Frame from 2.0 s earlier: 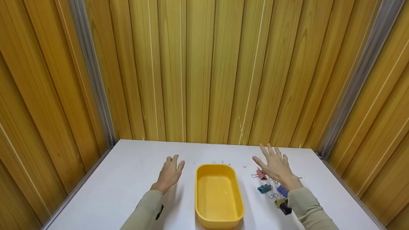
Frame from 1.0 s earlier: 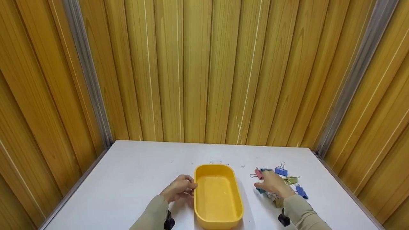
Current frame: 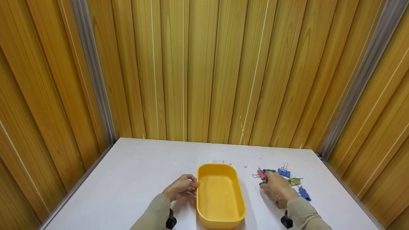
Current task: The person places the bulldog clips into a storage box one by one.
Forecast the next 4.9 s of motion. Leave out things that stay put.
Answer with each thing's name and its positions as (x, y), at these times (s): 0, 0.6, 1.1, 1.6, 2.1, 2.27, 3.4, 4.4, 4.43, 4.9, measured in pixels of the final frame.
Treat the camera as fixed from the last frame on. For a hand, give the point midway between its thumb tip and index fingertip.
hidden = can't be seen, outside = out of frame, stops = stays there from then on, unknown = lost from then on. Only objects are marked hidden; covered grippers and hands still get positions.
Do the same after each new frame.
teal bulldog clip: (263, 183) (258, 170) (251, 167) (243, 164) (233, 165) (230, 164) (218, 167) (208, 187) stops
right hand: (266, 186) (260, 173) (253, 169) (243, 167) (234, 168) (231, 168) (218, 170) (215, 169) (216, 168) (242, 160)

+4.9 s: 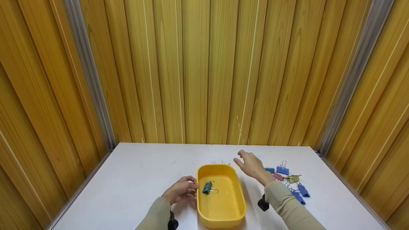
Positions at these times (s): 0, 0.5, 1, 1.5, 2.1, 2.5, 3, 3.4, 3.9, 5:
pink bulldog clip: hidden hidden hidden hidden (256, 177) (256, 171) (251, 164) (246, 162) (238, 162) (223, 171)
right hand: (239, 159) (262, 166) (261, 170) (257, 174) (256, 180) (256, 175) (251, 168) (245, 165) (237, 166) (222, 175)

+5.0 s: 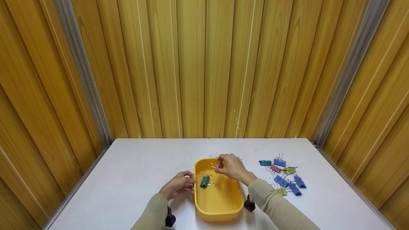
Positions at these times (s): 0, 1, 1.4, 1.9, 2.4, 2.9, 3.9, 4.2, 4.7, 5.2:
pink bulldog clip: (220, 165) (219, 185) stops
pink bulldog clip: (275, 169) hidden hidden hidden (266, 163) (257, 156) (241, 152) (237, 152) (229, 153) (222, 155)
right hand: (219, 169) (274, 171) (270, 173) (271, 172) (268, 165) (261, 159) (244, 155) (240, 155) (232, 156) (224, 158)

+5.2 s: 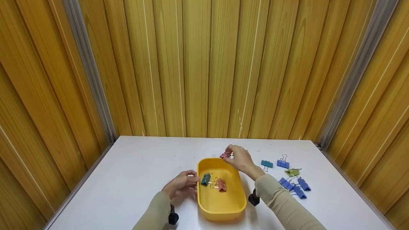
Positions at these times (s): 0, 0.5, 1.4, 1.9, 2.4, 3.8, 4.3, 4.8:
pink bulldog clip: (225, 155) (220, 158) (219, 173) stops
yellow-green bulldog clip: (294, 172) (294, 172) (294, 172) (292, 173) (290, 173) (287, 160) (278, 155) (268, 151)
right hand: (228, 158) (223, 161) (252, 156) (287, 167) (295, 174) (289, 163) (280, 158) (270, 154)

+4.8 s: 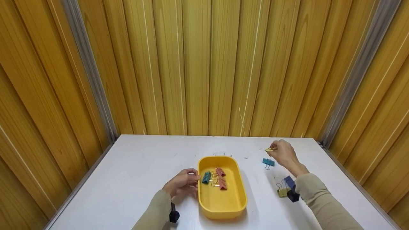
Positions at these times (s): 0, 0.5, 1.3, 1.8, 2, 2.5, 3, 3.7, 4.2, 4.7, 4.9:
yellow-green bulldog clip: (270, 150) (257, 150) (238, 153) (229, 157) (227, 158) (230, 181) stops
right hand: (272, 153) (260, 153) (240, 156) (231, 161) (228, 162) (228, 161) (267, 162) (295, 183) (292, 179) stops

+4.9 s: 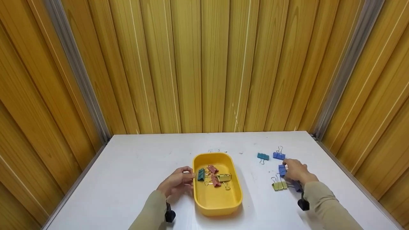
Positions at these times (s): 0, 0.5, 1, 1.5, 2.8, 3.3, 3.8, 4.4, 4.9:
blue bulldog clip: (282, 170) (277, 160) (267, 158) (256, 154) (227, 156) (220, 162) (219, 170) stops
right hand: (288, 173) (282, 166) (270, 162) (259, 158) (231, 159) (224, 164) (247, 160) (278, 179) (281, 183)

